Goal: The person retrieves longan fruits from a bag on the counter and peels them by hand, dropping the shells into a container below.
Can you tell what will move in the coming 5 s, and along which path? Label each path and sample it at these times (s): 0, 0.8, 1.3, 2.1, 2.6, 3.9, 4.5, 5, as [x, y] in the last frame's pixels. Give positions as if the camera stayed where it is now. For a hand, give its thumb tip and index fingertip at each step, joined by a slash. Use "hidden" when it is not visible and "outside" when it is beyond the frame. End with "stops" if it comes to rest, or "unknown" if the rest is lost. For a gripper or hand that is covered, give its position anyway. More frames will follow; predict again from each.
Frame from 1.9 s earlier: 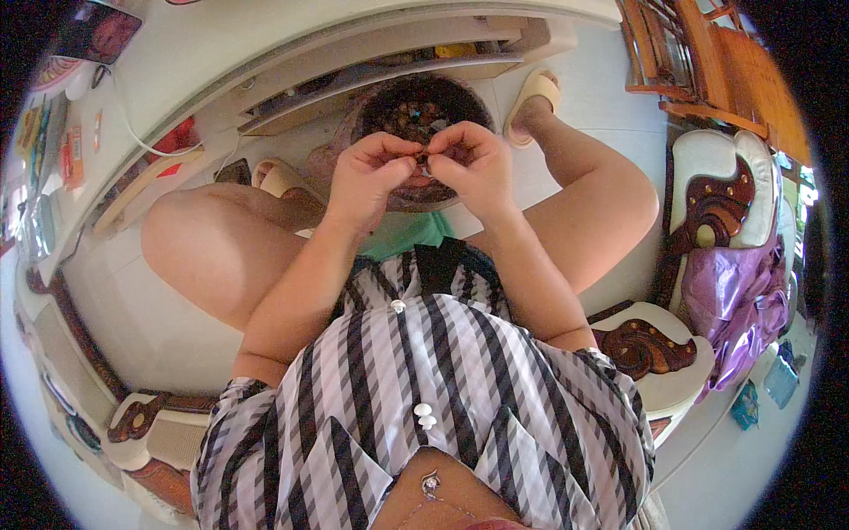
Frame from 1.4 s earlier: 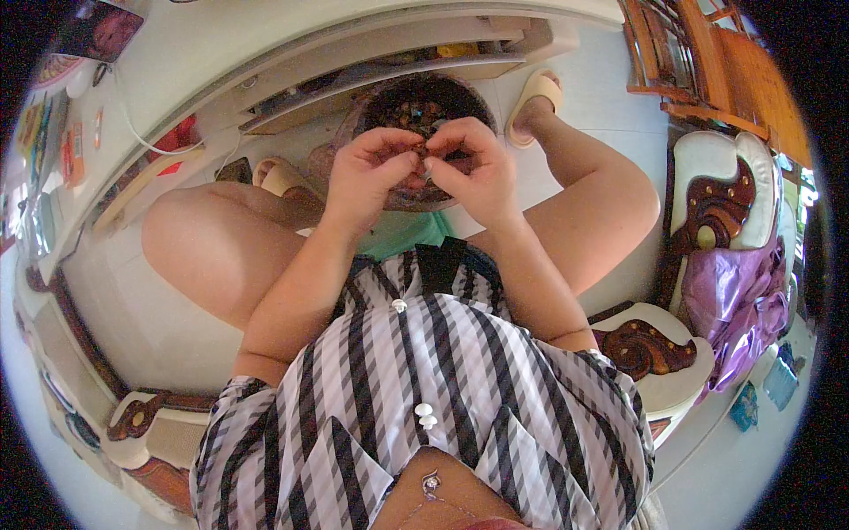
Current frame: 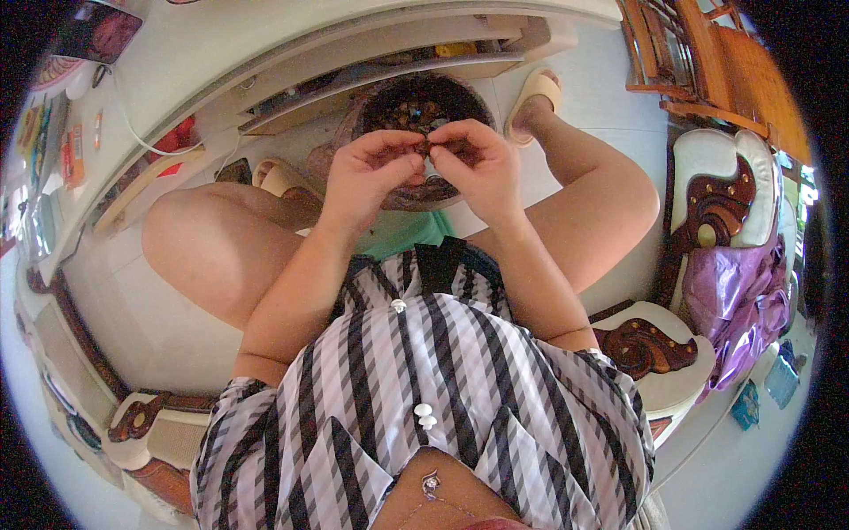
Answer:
dark brown dried longan flesh: [424, 148] [425, 161] [432, 165] [435, 151] [428, 156] stops
left hand: [414, 156]/[419, 142] [417, 166]/[421, 155] [421, 177]/[425, 160] [427, 168]/[428, 147] [419, 168]/[419, 152] [418, 162]/[415, 143] [422, 167]/[419, 150] [412, 158]/[417, 148]

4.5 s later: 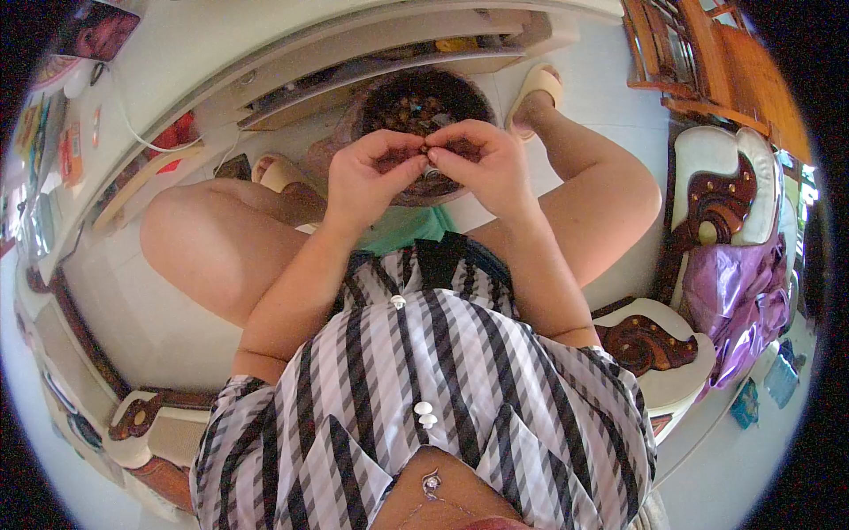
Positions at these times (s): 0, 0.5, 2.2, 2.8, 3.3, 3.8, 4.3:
left hand: [422, 161]/[418, 145] [412, 153]/[416, 143] [425, 133]/[417, 112] [435, 138]/[437, 123] [420, 135]/[420, 115] [433, 164]/[431, 131] [435, 161]/[433, 130]

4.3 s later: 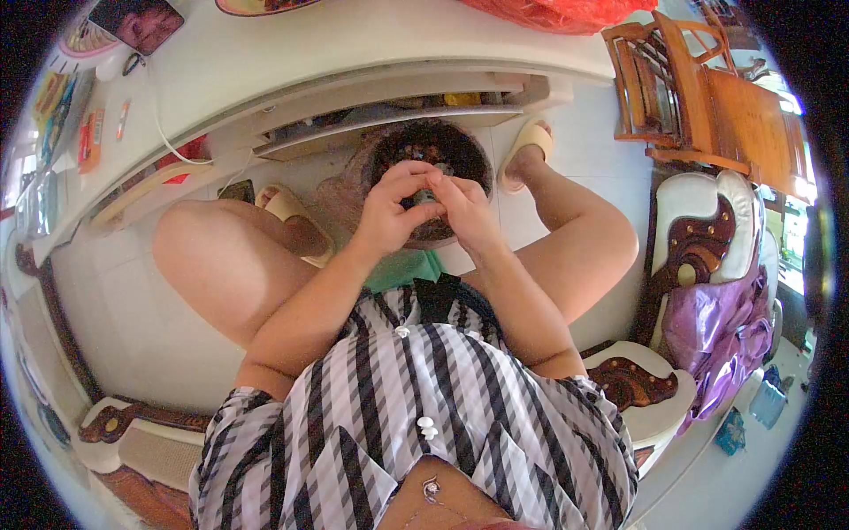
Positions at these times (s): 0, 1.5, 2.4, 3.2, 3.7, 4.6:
small brown dried longan: hidden hidden [428, 169] [432, 174] [433, 182] [429, 193]
left hand: [440, 210]/[440, 182] [439, 196]/[441, 177] [415, 172]/[418, 164] [416, 176]/[420, 173] [426, 191]/[425, 181] [423, 201]/[418, 194]
right hand: [435, 176]/[420, 190] [451, 164]/[439, 193] [441, 177]/[444, 158] [442, 182]/[437, 167] [440, 191]/[440, 176] [439, 201]/[438, 192]

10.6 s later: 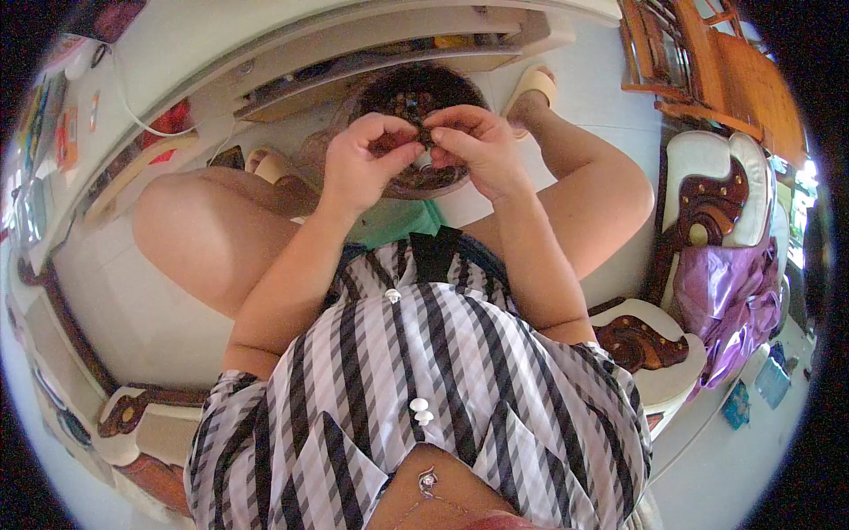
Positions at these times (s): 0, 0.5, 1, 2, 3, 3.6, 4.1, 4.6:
small brown dried longan: [424, 135] [421, 144] [422, 144] [423, 141] [418, 139] [432, 116] [436, 122] [422, 126]
left hand: [415, 150]/[412, 133] [417, 158]/[411, 145] [412, 146]/[416, 135] [409, 145]/[409, 138] [411, 145]/[410, 139] [418, 131]/[423, 112] [426, 130]/[426, 125] [418, 128]/[419, 125]
right hand: [438, 133]/[430, 125] [429, 146]/[427, 135] [432, 146]/[430, 133] [430, 155]/[427, 134] [430, 148]/[430, 137] [454, 118]/[441, 105] [443, 125]/[439, 108] [431, 131]/[422, 120]

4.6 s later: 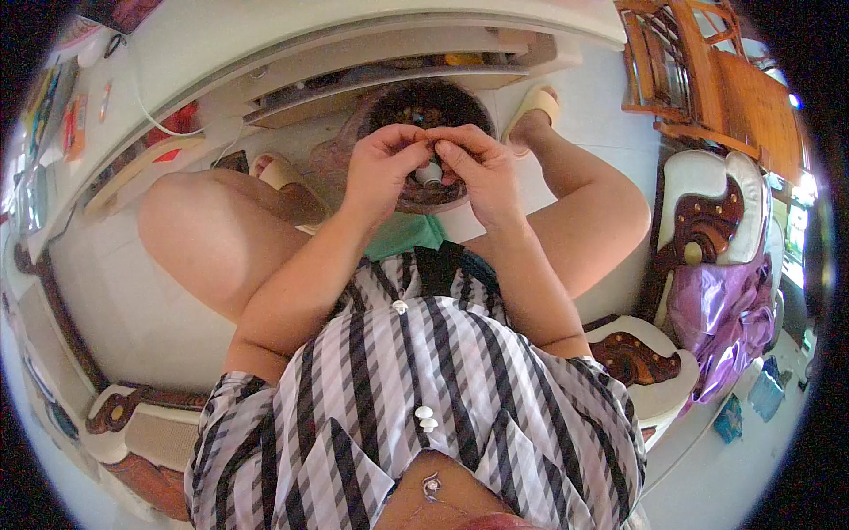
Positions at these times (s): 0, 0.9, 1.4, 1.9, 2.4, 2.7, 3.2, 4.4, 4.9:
small brown dried longan: [432, 143] [438, 150] [427, 154] [407, 130] hidden hidden hidden hidden hidden
left hand: [429, 145]/[429, 142] [426, 145]/[429, 142] [422, 152]/[421, 148] [395, 126]/[416, 128] [414, 126]/[427, 124] [435, 147]/[444, 139] [442, 158]/[448, 150] [423, 147]/[441, 147] [437, 146]/[448, 129]
right hand: [442, 149]/[433, 137] [449, 155]/[444, 141] [437, 164]/[434, 139] [416, 134]/[424, 118] unknown

